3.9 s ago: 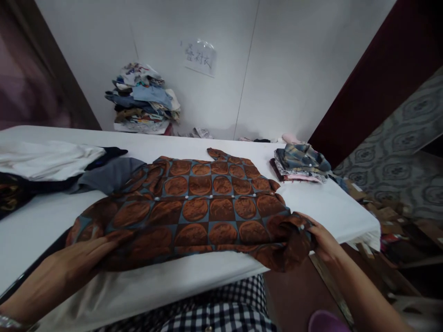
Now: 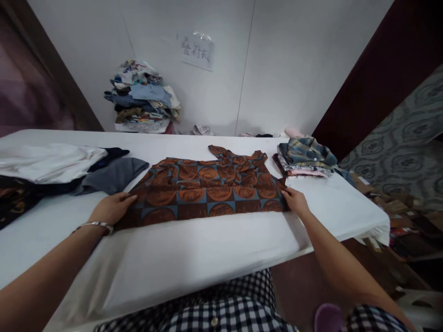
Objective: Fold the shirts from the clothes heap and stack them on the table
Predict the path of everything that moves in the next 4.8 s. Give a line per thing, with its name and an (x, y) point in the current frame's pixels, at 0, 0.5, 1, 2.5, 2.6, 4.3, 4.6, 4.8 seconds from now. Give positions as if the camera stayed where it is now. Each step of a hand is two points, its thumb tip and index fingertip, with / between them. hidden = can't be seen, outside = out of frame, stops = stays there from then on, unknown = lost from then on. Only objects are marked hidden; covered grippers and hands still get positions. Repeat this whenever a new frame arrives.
brown and blue patterned shirt: (204, 189) (205, 190) (204, 188) (235, 192) (229, 188) (198, 192) stops
right hand: (283, 191)/(282, 193) (276, 191)/(279, 185) (273, 183)/(270, 178) (249, 201)/(248, 202) (250, 200)/(248, 201) (267, 188)/(265, 189) (265, 193)/(267, 192) (268, 201)/(268, 200)

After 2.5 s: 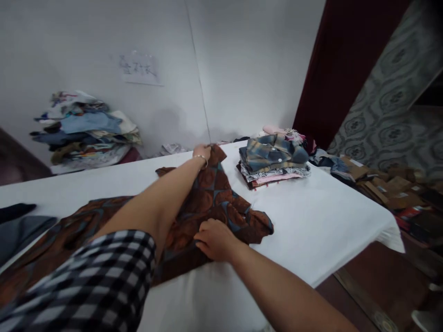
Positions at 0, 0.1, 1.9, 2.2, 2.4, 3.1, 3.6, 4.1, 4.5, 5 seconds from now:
brown and blue patterned shirt: (176, 235) (163, 234) (101, 261) (107, 255) (108, 258) (106, 254) (97, 258) (93, 259) (106, 252) (82, 263)
right hand: (197, 245)/(198, 244) (198, 243)/(198, 244) (216, 221)/(214, 223) (215, 230)/(215, 229) (219, 242)/(218, 241) (210, 254)/(212, 238) (247, 216)/(250, 224) (232, 211)/(237, 218) (249, 202)/(251, 205) (229, 231)/(227, 219)

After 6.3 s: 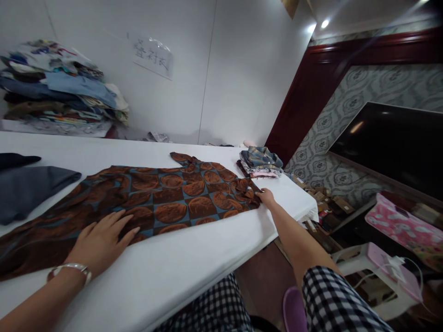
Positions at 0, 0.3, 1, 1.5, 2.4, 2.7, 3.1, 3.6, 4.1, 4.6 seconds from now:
brown and blue patterned shirt: (158, 198) (157, 198) (157, 204) (157, 204) (166, 203) (179, 204) (179, 203) (176, 205) (164, 208) (163, 201)
left hand: (133, 228)/(130, 217) (133, 229)/(130, 217) (134, 230)/(132, 218) (133, 234)/(132, 220) (135, 170)/(129, 170) (191, 156)/(182, 162) (198, 156)/(195, 156) (185, 189)/(199, 189) (121, 182)/(132, 174) (121, 167)/(122, 169)
right hand: (257, 191)/(260, 190) (258, 190)/(262, 187) (230, 208)/(225, 197) (213, 222)/(208, 207) unknown

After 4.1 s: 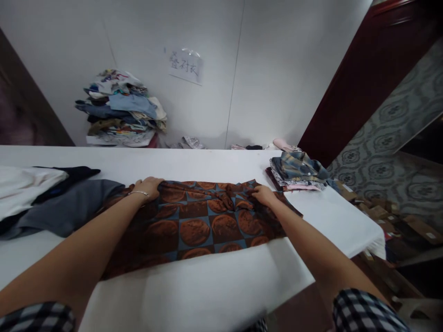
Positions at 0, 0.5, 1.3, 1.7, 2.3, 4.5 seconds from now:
brown and blue patterned shirt: (190, 221) (187, 219) (189, 231) (196, 228) (169, 250) (190, 225)
left hand: (155, 192)/(164, 182) (154, 178)/(156, 178) (136, 227)/(147, 226) (133, 243)/(148, 240) (140, 256)/(145, 252) (131, 207)/(129, 209)

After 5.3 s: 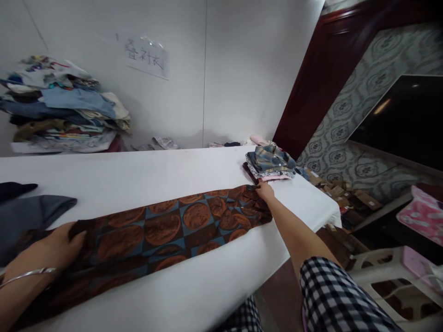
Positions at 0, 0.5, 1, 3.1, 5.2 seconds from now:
brown and blue patterned shirt: (166, 232) (165, 232) (165, 235) (219, 217) (198, 231)
right hand: (255, 189)/(255, 187) (244, 185)/(242, 184) (235, 182)/(234, 178) (180, 245)/(177, 228) (187, 208)/(172, 214)

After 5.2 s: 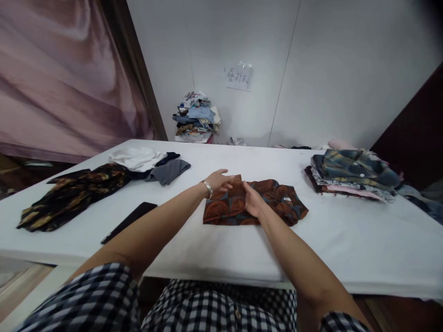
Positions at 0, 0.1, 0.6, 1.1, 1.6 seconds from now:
left hand: (230, 176)/(224, 173) (219, 181)/(214, 177) (227, 195)/(223, 186) (228, 197)/(224, 189) (237, 216)/(241, 197)
right hand: (241, 182)/(232, 184) (239, 190)/(238, 186) (250, 202)/(255, 188) (255, 201)/(260, 186) (258, 232)/(261, 226)

